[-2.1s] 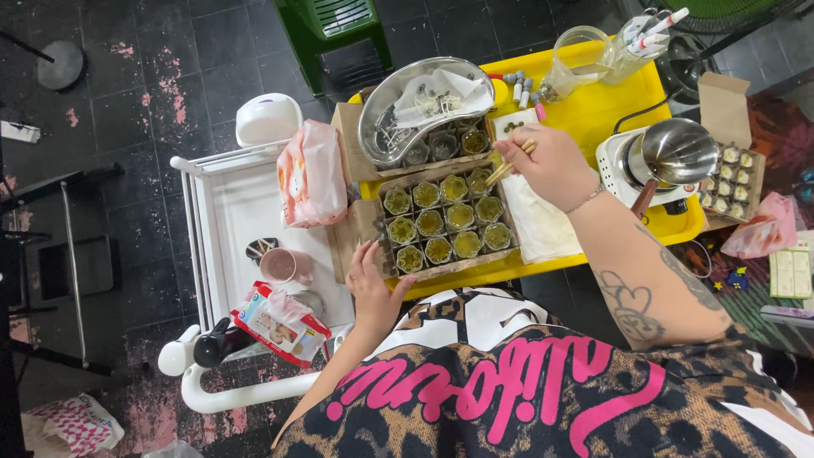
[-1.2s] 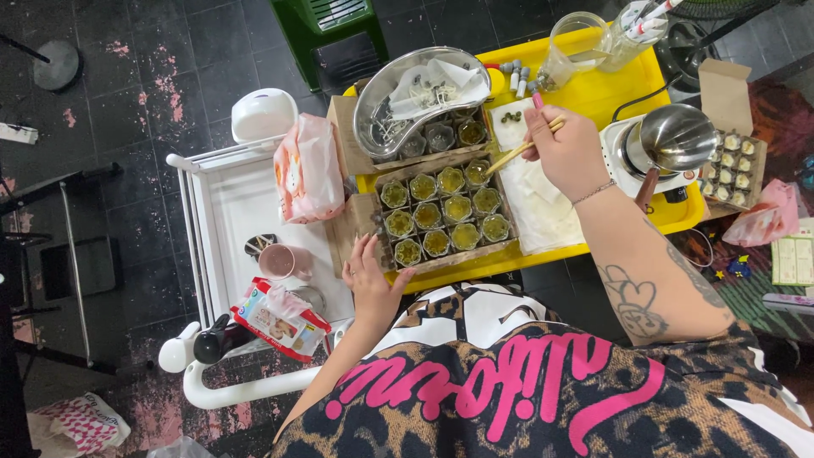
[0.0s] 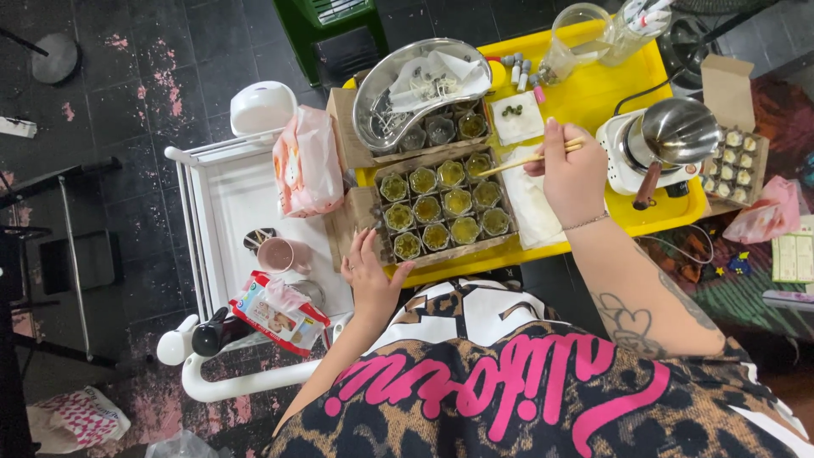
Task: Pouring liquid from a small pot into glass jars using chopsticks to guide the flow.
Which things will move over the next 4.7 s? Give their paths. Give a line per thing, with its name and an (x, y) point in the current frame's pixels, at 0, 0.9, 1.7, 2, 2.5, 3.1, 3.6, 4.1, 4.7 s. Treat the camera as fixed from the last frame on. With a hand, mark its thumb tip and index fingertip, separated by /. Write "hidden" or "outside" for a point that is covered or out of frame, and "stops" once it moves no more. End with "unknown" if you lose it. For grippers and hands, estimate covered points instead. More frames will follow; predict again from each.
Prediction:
pair of wooden chopsticks: (529, 159) (522, 152) (520, 148) (504, 154) (512, 146) (522, 159) (515, 188) (521, 184) (470, 210)
left hand: (410, 264)/(370, 233) (408, 264)/(369, 234) (408, 263)/(369, 234) (408, 262)/(369, 234) (408, 262)/(369, 234) (407, 262)/(370, 234) (406, 261)/(370, 234) (406, 262)/(371, 235) (459, 242)/(455, 206)
right hand: (552, 121)/(542, 152) (535, 116)/(530, 141) (523, 121)/(523, 138) (498, 143)/(506, 150) (504, 125)/(512, 138) (531, 135)/(529, 151) (506, 175)/(514, 184) (515, 170)/(527, 182) (470, 212)/(476, 202)

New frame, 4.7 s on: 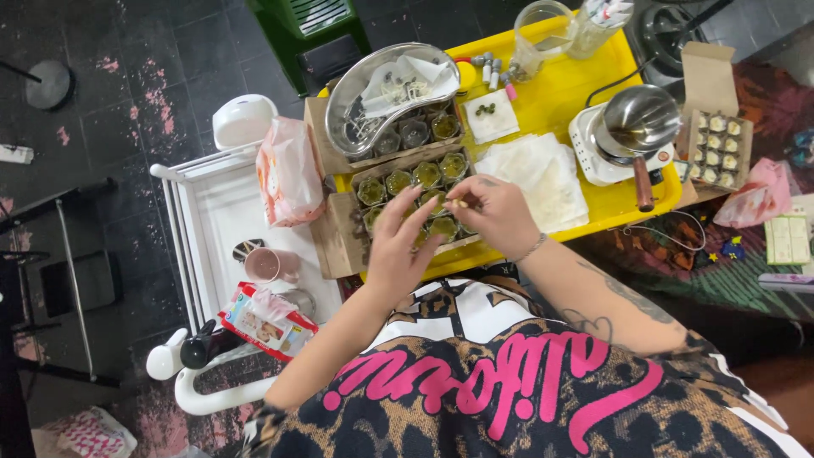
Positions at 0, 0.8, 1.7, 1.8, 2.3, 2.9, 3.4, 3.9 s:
pair of wooden chopsticks: (449, 205) (463, 206) (452, 195) (450, 195) (462, 194) (478, 193) (496, 183) (484, 191)
small steel pot with wooden handle: (640, 122) (651, 123) (547, 165) (548, 165) (541, 155) stops
left hand: (440, 236)/(432, 201) (475, 205)/(479, 197) (449, 197)/(450, 188) (449, 197)/(450, 186) (458, 206)/(450, 178) (380, 245)/(343, 224) (408, 261)/(345, 226) (409, 261)/(347, 226)
right hand: (450, 206)/(456, 197) (637, 192)/(666, 189) (569, 224)/(580, 224) (567, 228)/(594, 210) (456, 208)/(455, 170) (469, 191)/(481, 195) (491, 178)/(505, 184) (478, 192)/(489, 197)

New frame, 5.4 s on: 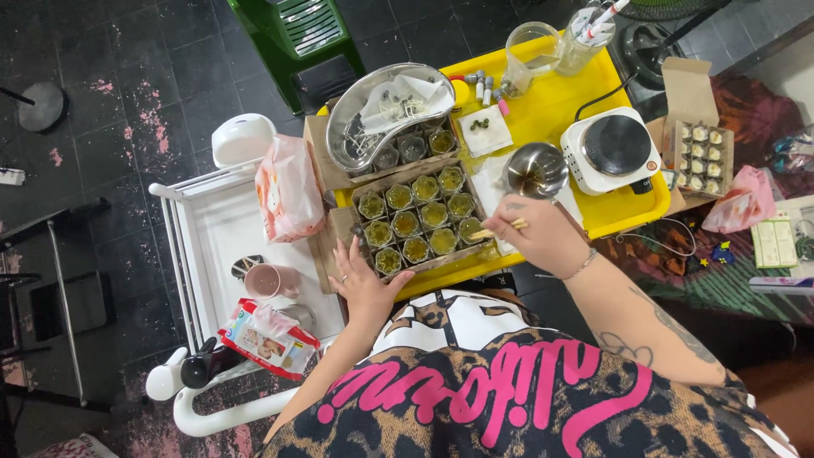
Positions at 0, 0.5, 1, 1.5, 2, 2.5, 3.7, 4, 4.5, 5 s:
pair of wooden chopsticks: (499, 229) (496, 222) (499, 230) (492, 221) (464, 239) (467, 234) (465, 235) (465, 237) (444, 201) (443, 208)
right hand: (487, 225)/(495, 228) (485, 218)/(496, 219) (486, 226)/(494, 229) (481, 217)/(495, 222) (454, 245)/(460, 240) (451, 236)/(454, 238) (446, 239)/(452, 240) (447, 244)/(452, 241) (427, 207)/(435, 201) (428, 207)/(436, 206)

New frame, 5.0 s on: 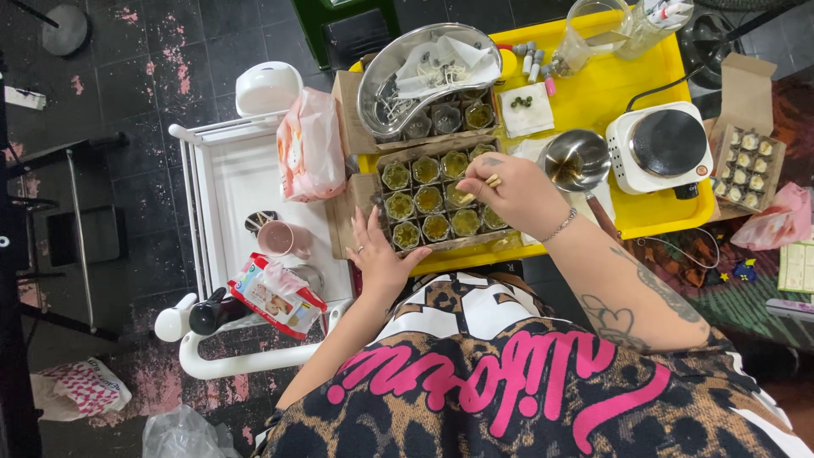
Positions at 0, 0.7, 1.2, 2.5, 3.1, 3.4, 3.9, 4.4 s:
pair of wooden chopsticks: (478, 191) (481, 183) (480, 152) (484, 150) (444, 155) (443, 158) (439, 168) (443, 159)
right hand: (463, 187)/(470, 187) (469, 179)/(472, 176) (464, 146)/(475, 144) (478, 127)/(483, 133) (426, 143)/(434, 143) (423, 149)/(430, 146) (420, 166)/(420, 156) (421, 155)/(425, 145)

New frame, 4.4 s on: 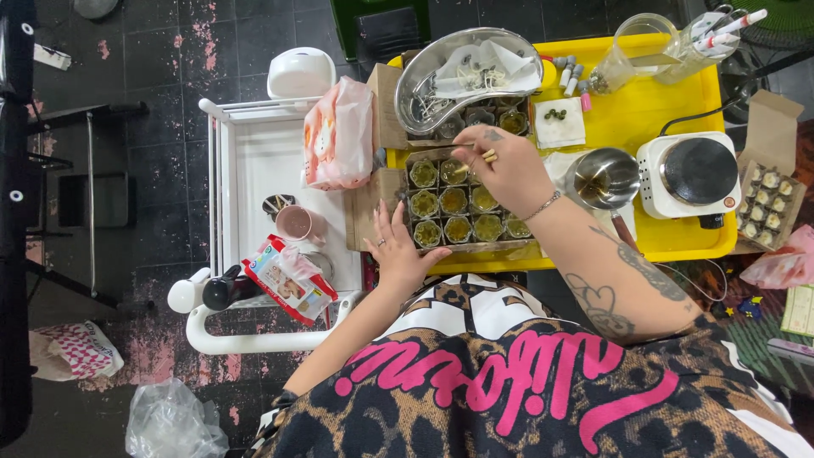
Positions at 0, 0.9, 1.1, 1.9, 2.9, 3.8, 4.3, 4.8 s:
pair of wooden chopsticks: (477, 162) (474, 165) (498, 166) (479, 198) (482, 200) (489, 203) (502, 203) (496, 238)
right hand: (455, 155)/(460, 145) (458, 159)/(462, 151) (491, 150)/(497, 144) (467, 196)/(466, 179) (471, 195)/(471, 182) (484, 196)/(486, 180) (502, 196)/(506, 183) (491, 243)/(484, 230)

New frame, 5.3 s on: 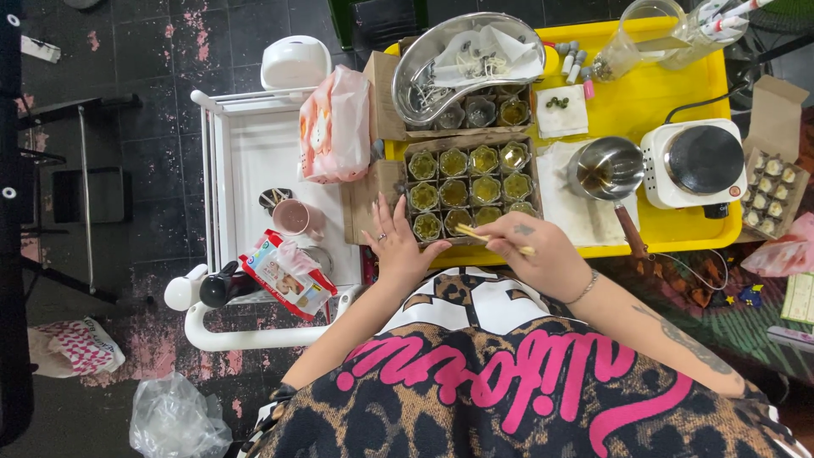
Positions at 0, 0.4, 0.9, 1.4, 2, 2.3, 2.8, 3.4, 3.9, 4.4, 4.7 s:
pair of wooden chopsticks: (495, 240) (496, 236) (497, 230) (488, 228) (488, 229) (517, 232) (513, 234) (453, 230) (447, 233) (446, 231) (450, 225)
right hand: (489, 244)/(479, 231) (490, 239)/(489, 231) (490, 223)/(491, 220) (481, 220)/(476, 207) (479, 223)/(477, 211) (521, 230)/(518, 215) (518, 231)/(515, 224) (439, 232)/(433, 218) (433, 241)/(425, 223) (432, 239)/(425, 221) (430, 232)/(427, 212)

